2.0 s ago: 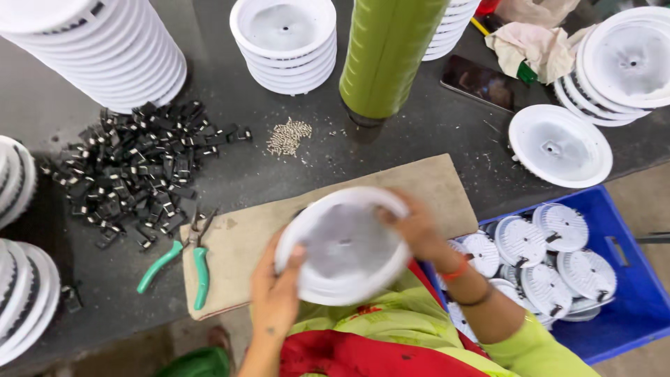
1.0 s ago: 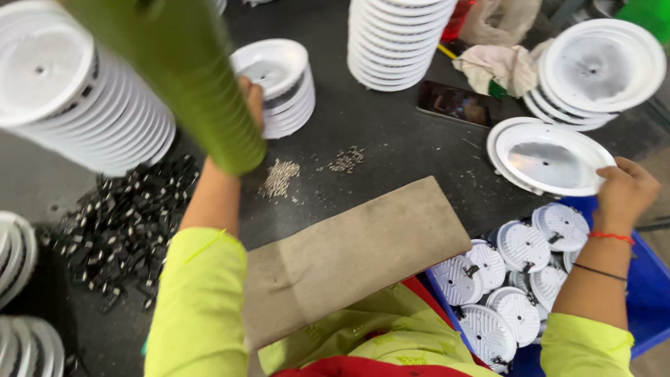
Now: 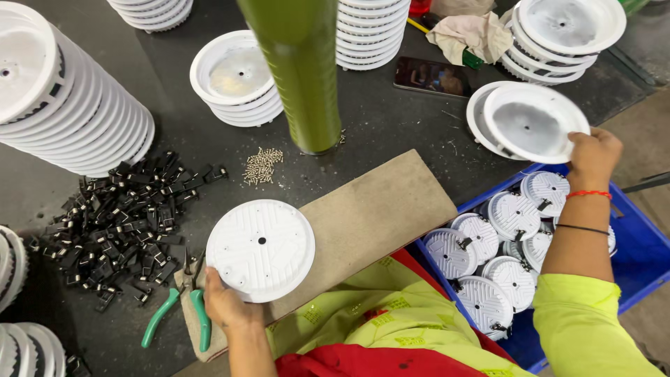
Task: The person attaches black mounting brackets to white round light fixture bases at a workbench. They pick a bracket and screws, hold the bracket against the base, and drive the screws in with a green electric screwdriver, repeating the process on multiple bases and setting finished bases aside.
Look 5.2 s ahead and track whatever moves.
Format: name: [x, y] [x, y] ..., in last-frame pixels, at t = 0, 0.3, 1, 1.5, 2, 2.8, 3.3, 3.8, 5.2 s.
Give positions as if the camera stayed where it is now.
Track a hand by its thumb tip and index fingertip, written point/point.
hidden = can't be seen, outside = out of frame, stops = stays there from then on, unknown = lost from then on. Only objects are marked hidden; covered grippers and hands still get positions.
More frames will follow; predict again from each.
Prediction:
white round light fixture base: [536, 123] [534, 114] [530, 111] [480, 143] stops
white round light fixture base: [261, 249] [263, 247] [279, 247] [301, 238] [270, 238] stops
green electric screwdriver: [298, 68] [298, 68] [298, 68] [298, 68] [400, 98] [426, 167] [409, 163] [385, 147] [333, 98]
left hand: [209, 270]/[221, 253] [214, 268]/[227, 248] [236, 267]/[251, 254] [331, 281]/[341, 280] [353, 244]/[310, 212] [347, 245]/[305, 215] [345, 241]/[302, 212] [333, 249]/[302, 220] [312, 272]/[304, 261]
right hand: [567, 124]/[574, 116] [562, 122]/[584, 120] [560, 103]/[580, 93] [403, 79]/[389, 58] [339, 152]/[344, 122] [352, 212]/[357, 190] [345, 212]/[351, 191] [328, 222]/[331, 196] [317, 252]/[309, 241]

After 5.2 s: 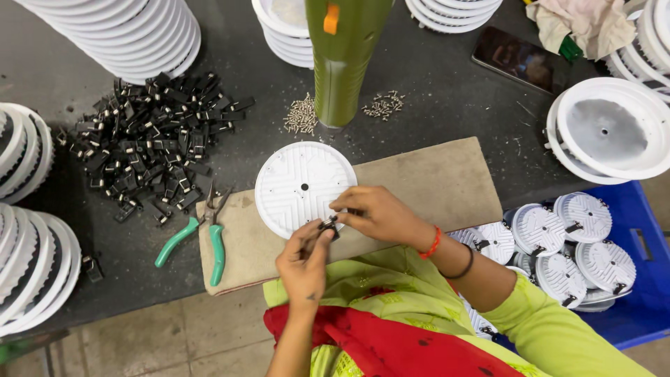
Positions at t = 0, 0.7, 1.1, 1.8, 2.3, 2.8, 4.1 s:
black mounting bracket: [329, 226] [346, 227] [346, 218] [365, 215] [358, 213] [347, 202] [355, 196]
left hand: [327, 234]/[321, 222] [339, 238]/[338, 229] [336, 222]/[344, 227] [354, 213]/[344, 213] [347, 207]/[338, 204] [343, 203]/[338, 206] [347, 201]/[345, 200]
right hand: [339, 217]/[333, 203] [366, 229]/[357, 222] [360, 219]/[354, 208] [366, 225]/[374, 220] [357, 227]/[375, 217] [328, 118]/[325, 112] [367, 191]/[358, 188]

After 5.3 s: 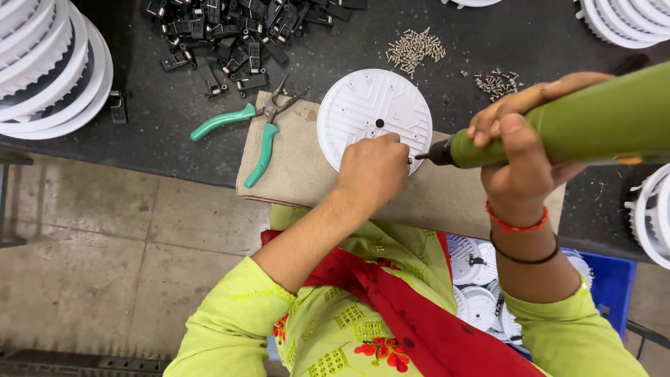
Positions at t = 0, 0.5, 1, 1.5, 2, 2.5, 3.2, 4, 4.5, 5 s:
green electric screwdriver: [571, 128] [559, 135] [553, 152] [576, 108] [623, 33] stops
left hand: [396, 163]/[392, 163] [396, 162]/[394, 164] [405, 166]/[402, 170] [385, 178]/[381, 152] [407, 176]/[390, 133] [407, 177]/[393, 135] [407, 176]/[385, 129] [400, 180]/[390, 130] [401, 177]/[391, 129] [408, 175]/[391, 129]
right hand: [513, 113]/[552, 91] [505, 130]/[542, 109] [492, 146]/[530, 123] [549, 124]/[555, 86] [492, 50]/[473, 49] [432, 63]/[437, 55] [431, 63]/[434, 55] [404, 172]/[401, 162] [406, 169]/[403, 161] [413, 174]/[415, 163]

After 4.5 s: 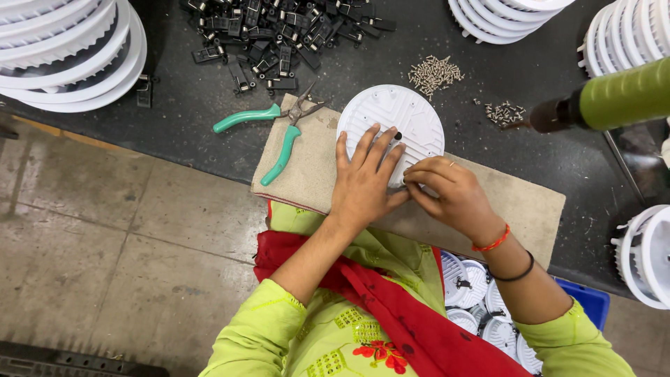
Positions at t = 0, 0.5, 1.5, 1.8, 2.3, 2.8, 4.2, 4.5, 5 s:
white round light fixture base: [390, 137] [390, 137] [390, 137] [390, 137] [390, 137] [390, 137] [406, 150] stops
green electric screwdriver: [616, 101] [616, 101] [548, 190] [545, 190] [539, 193] [580, 156] [564, 188] [577, 187] [545, 169]
left hand: [403, 194]/[400, 146] [411, 192]/[400, 146] [423, 191]/[405, 144] [423, 191]/[407, 143] [424, 194]/[409, 148] [424, 190]/[422, 157] [331, 68]/[328, 60] [308, 47]/[280, 31] [300, 62]/[283, 44]
right hand: [411, 186]/[410, 178] [420, 191]/[423, 180] [544, 181]/[568, 149] [530, 182]/[561, 153] [505, 188]/[539, 166] [559, 151]/[578, 124] [494, 179]/[524, 162] [505, 186]/[533, 166] [465, 181]/[491, 155]

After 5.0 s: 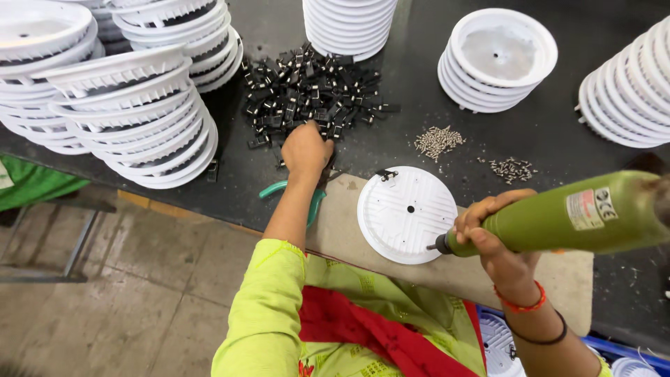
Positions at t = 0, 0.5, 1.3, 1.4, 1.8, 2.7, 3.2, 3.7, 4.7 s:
green electric screwdriver: [560, 218] [599, 87] stops
black mounting bracket: hidden [337, 174] [409, 255] [407, 255] [410, 250] [423, 287] [418, 245] [420, 243] [429, 238]
left hand: [331, 140]/[317, 128] [339, 173]/[330, 159] [399, 260]/[399, 252] [398, 260]/[398, 253] [397, 249]/[402, 257] [409, 279]/[415, 285] [417, 235]/[403, 229] [416, 242]/[410, 240] [426, 243]/[416, 240]
right hand: [478, 231]/[498, 206] [427, 256]/[436, 229] [421, 264]/[422, 254] [420, 263]/[420, 254] [422, 261]/[416, 255] [430, 290]/[426, 297] [415, 260]/[430, 266] [454, 216]/[453, 211] [451, 202]/[448, 194]

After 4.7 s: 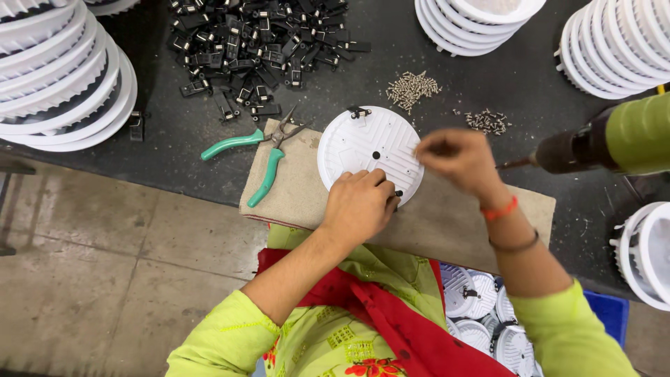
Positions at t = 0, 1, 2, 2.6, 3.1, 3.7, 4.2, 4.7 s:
green electric screwdriver: [618, 139] [500, 56] [558, 181] [545, 187] [546, 155] [579, 83] stops
black mounting bracket: [398, 196] [381, 206] [398, 197] [403, 200] [394, 203] stops
left hand: [395, 201]/[384, 198] [376, 204]/[369, 199] [395, 204]/[385, 201] [396, 205]/[390, 205] [386, 209]/[379, 181] [380, 201]/[375, 193] [385, 217]/[390, 176] [394, 218]/[388, 161]
right hand: [420, 156]/[417, 149] [550, 11]/[569, 5] [468, 175]/[498, 162] [462, 181]/[493, 171] [481, 173]/[497, 144] [474, 98]/[466, 102] [409, 112]/[410, 107] [403, 205]/[397, 197]

